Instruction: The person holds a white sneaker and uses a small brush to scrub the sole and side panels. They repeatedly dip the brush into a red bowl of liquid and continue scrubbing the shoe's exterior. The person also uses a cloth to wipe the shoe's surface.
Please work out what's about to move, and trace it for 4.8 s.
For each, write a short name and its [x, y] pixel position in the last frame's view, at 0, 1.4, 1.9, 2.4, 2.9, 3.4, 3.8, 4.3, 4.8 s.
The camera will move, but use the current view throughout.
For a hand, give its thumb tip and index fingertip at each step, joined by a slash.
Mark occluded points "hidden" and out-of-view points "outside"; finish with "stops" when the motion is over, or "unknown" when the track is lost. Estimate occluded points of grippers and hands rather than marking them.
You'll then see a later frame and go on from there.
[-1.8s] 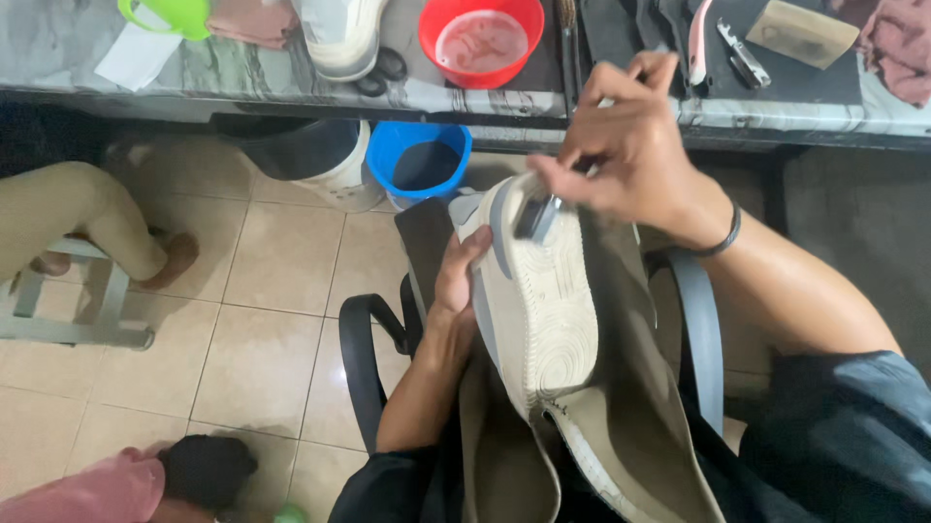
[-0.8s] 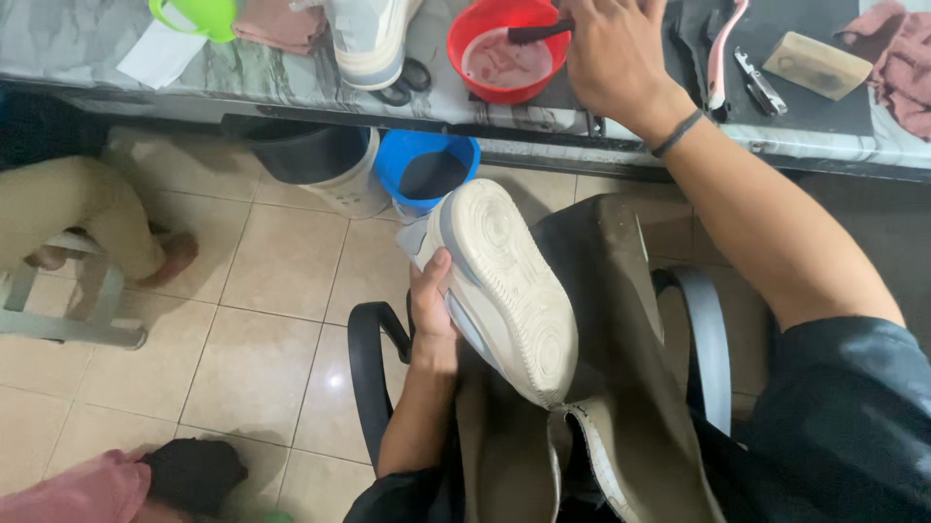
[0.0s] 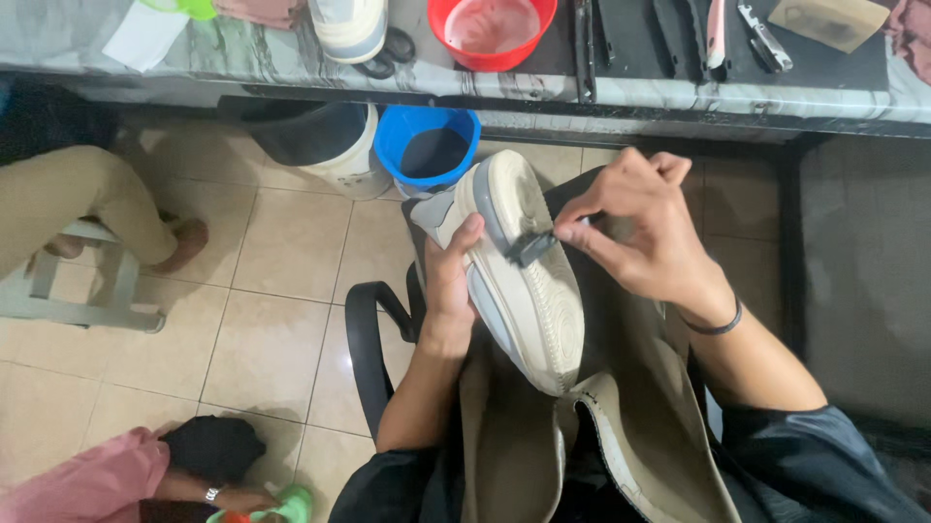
white sneaker with grey trim: [512, 269] [517, 263] [521, 265] [516, 262] [490, 253] [516, 266] [520, 275] [528, 277] [537, 284]
small black brush: [561, 232] [565, 250] [565, 246] [583, 219] [577, 240] [565, 230] [588, 222] [557, 233] [625, 122]
left hand: [483, 217]/[461, 186] [448, 219]/[445, 182] [463, 205]/[484, 176] [449, 215]/[447, 177] [442, 251]/[416, 194] [446, 234]/[440, 185] [451, 239]/[452, 194] [464, 228]/[495, 202] [479, 230]/[505, 206]
right hand: [553, 241]/[562, 236] [559, 253]/[565, 249] [554, 256]/[565, 252] [571, 226]/[580, 220] [575, 240]/[579, 246] [549, 239]/[559, 235] [569, 232]/[577, 229] [549, 249]/[546, 244] [593, 110]/[633, 120]

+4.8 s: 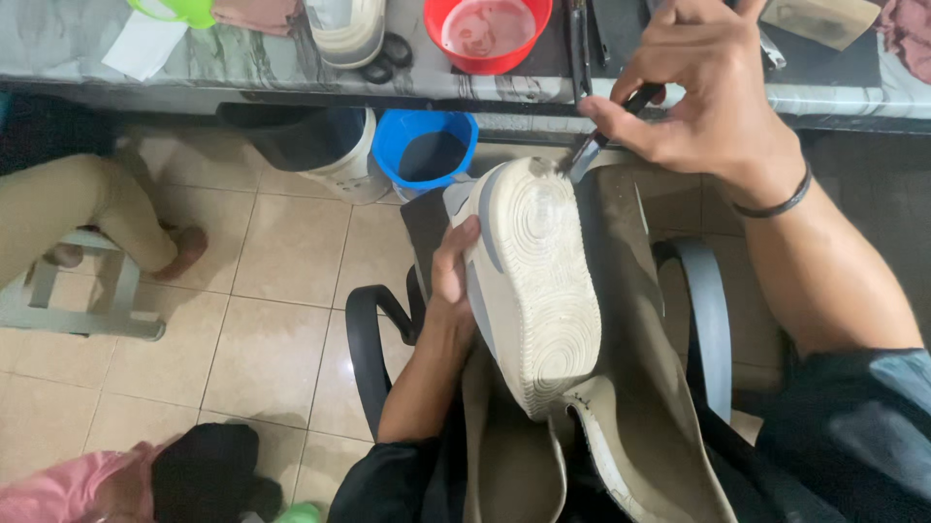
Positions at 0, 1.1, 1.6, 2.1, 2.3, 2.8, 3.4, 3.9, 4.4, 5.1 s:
white sneaker with grey trim: [534, 282] [527, 283] [495, 269] [492, 269] [499, 268] [525, 270] [588, 278] [618, 304] [637, 323] [629, 318]
small black brush: [618, 119] [542, 175] [540, 84] [539, 10] outside [638, 160] [748, 291] [777, 360] [776, 334] [759, 327]
left hand: [475, 229]/[502, 205] [472, 218]/[501, 204] [431, 215]/[452, 205] [430, 224]/[446, 203] [436, 222]/[453, 199] [472, 206]/[493, 197] [580, 202]/[614, 208] [629, 232]/[667, 244] [658, 261]/[694, 258] [654, 253]/[686, 246]
right hand: [586, 108]/[626, 118] [487, 200]/[549, 184] unknown

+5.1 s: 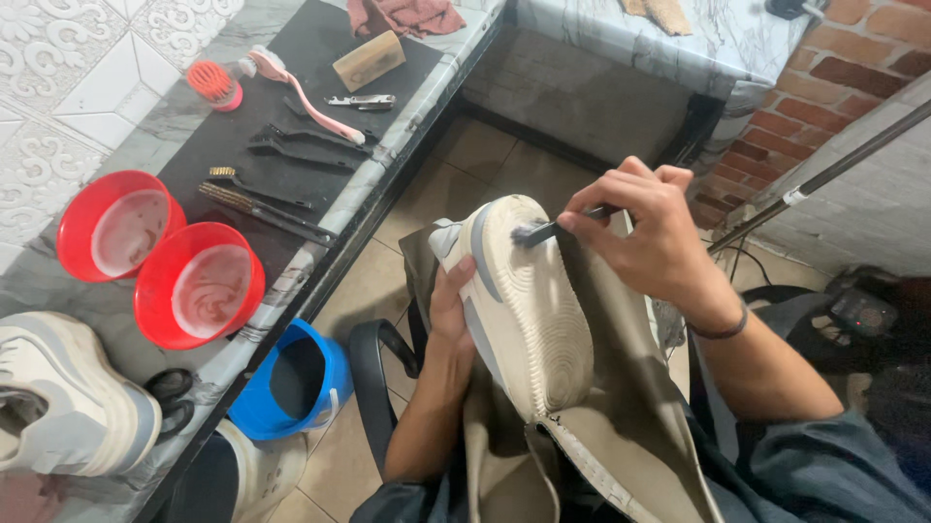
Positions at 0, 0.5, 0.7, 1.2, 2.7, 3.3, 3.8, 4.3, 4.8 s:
white sneaker with grey trim: [521, 302] [515, 303] [519, 305] [518, 304] [503, 289] [500, 290] [511, 291] stops
small black brush: [567, 222] [600, 188] [572, 222] [606, 196] [576, 218] [582, 217] [568, 226] stops
left hand: [477, 258]/[483, 231] [473, 264]/[479, 236] [478, 264]/[485, 236] [474, 265]/[480, 234] [478, 270]/[463, 225] [477, 274]/[468, 225] [490, 276]/[479, 228] [478, 269]/[471, 224] [487, 272]/[483, 229]
right hand: [565, 226]/[574, 223] [589, 207]/[599, 204] [567, 223]/[576, 221] [598, 203]/[606, 201] [567, 222]/[566, 220] [569, 227]/[569, 222] [555, 230]/[557, 229] stops

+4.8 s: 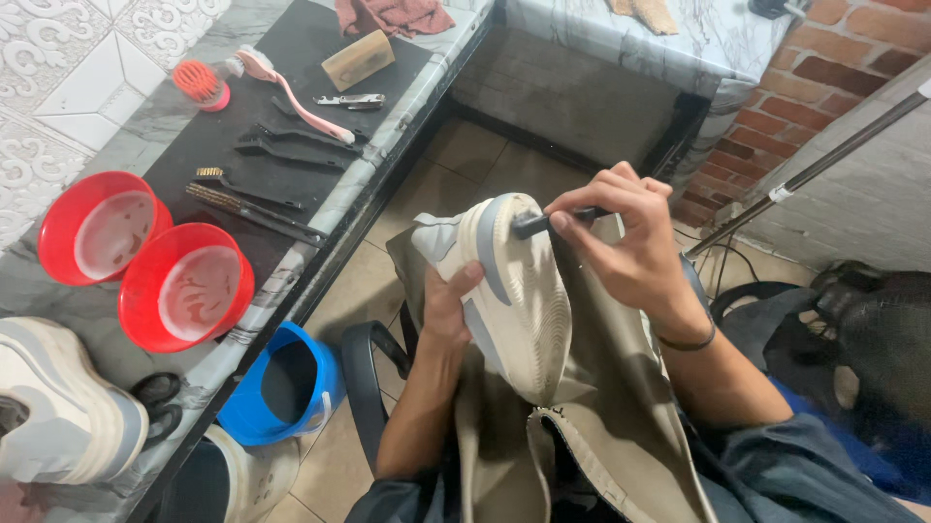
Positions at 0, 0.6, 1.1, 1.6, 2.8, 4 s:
white sneaker with grey trim: [508, 292] [502, 294] [508, 296] [497, 292] [520, 303] [489, 304]
small black brush: [566, 218] [589, 187] [565, 220] [583, 184] [564, 189] [524, 221]
left hand: [481, 268]/[476, 225] [467, 276]/[465, 226] [483, 281]/[474, 228] [477, 274]/[465, 228] [474, 259]/[493, 226] [428, 277]/[440, 242]
right hand: [551, 222]/[552, 221] [574, 201]/[577, 197] [554, 216]/[556, 214] [565, 198]/[567, 194] [527, 170]/[580, 194] [494, 205]/[542, 227]

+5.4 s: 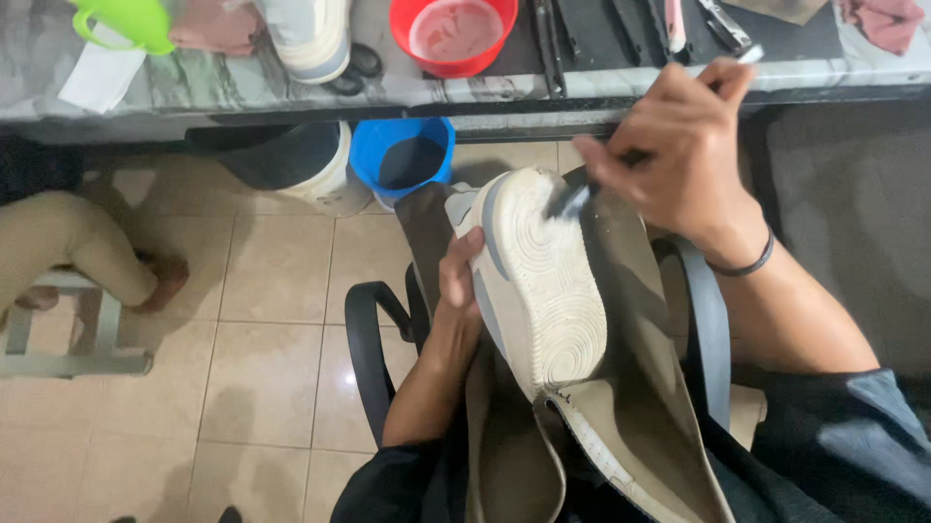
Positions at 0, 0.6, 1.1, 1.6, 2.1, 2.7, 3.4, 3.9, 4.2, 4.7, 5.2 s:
white sneaker with grey trim: [538, 280] [532, 268] [531, 267] [533, 272] [526, 276] [523, 273] [523, 279] [526, 282] [524, 277] stops
small black brush: [608, 174] [597, 154] [602, 149] [604, 160] [601, 165] [595, 145] [564, 204] [572, 194] [568, 202] [587, 195] [593, 183]
left hand: [482, 234]/[516, 200] [479, 232]/[492, 207] [478, 233]/[496, 201] [480, 236]/[494, 209] [474, 235]/[490, 200] [463, 239]/[475, 213] [466, 240]/[486, 209] [469, 242]/[485, 213] [467, 243]/[484, 212] [462, 238]/[476, 212] [469, 237]/[485, 213]
right hand: [570, 159]/[613, 186] [558, 136]/[608, 164] [559, 143]/[606, 169] [561, 157]/[603, 175] [564, 148]/[615, 171] [560, 121]/[605, 145] [531, 182]/[575, 203] [539, 171]/[580, 186] [541, 176]/[582, 197] [584, 212]/[582, 202] [580, 211]/[575, 199]

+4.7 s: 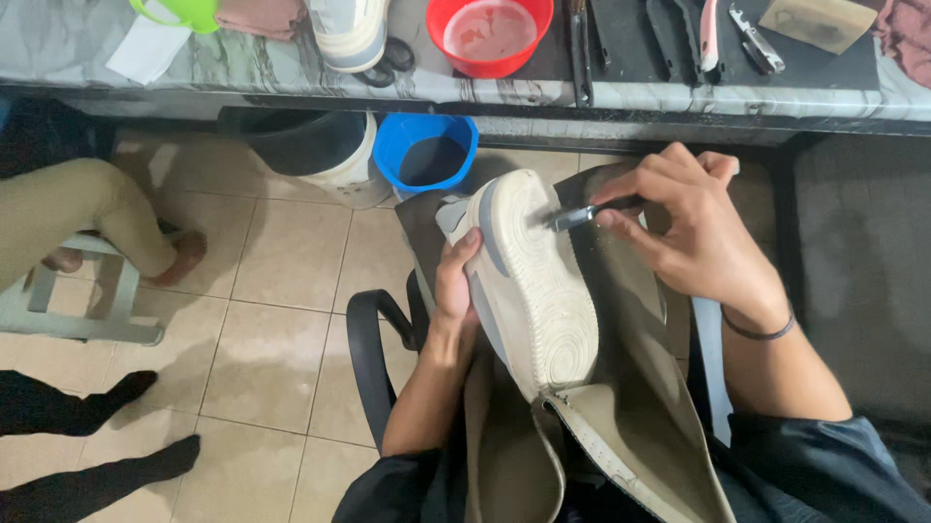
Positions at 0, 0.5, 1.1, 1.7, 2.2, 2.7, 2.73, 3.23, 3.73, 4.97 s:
white sneaker with grey trim: [529, 280] [534, 282] [534, 286] [534, 283] [533, 285] [534, 280] [535, 280] [535, 293] [536, 286] [486, 257]
small black brush: [604, 208] [611, 196] [589, 212] [603, 198] [600, 194] [592, 180] [587, 190] [627, 154] [613, 193] outside
left hand: [476, 241]/[493, 218] [484, 241]/[501, 219] [481, 240]/[509, 219] [482, 240]/[510, 221] [484, 244]/[507, 219] [479, 243]/[506, 217] [478, 244]/[507, 216] [478, 250]/[495, 224] [484, 245]/[509, 222] [452, 236]/[438, 199]
right hand: [600, 224]/[599, 215] [596, 222]/[592, 211] [581, 225]/[575, 212] [591, 230]/[584, 214] [588, 227]/[577, 208] [586, 212]/[579, 197] [578, 224]/[569, 208] [617, 159]/[618, 152] [598, 228]/[601, 211] outside

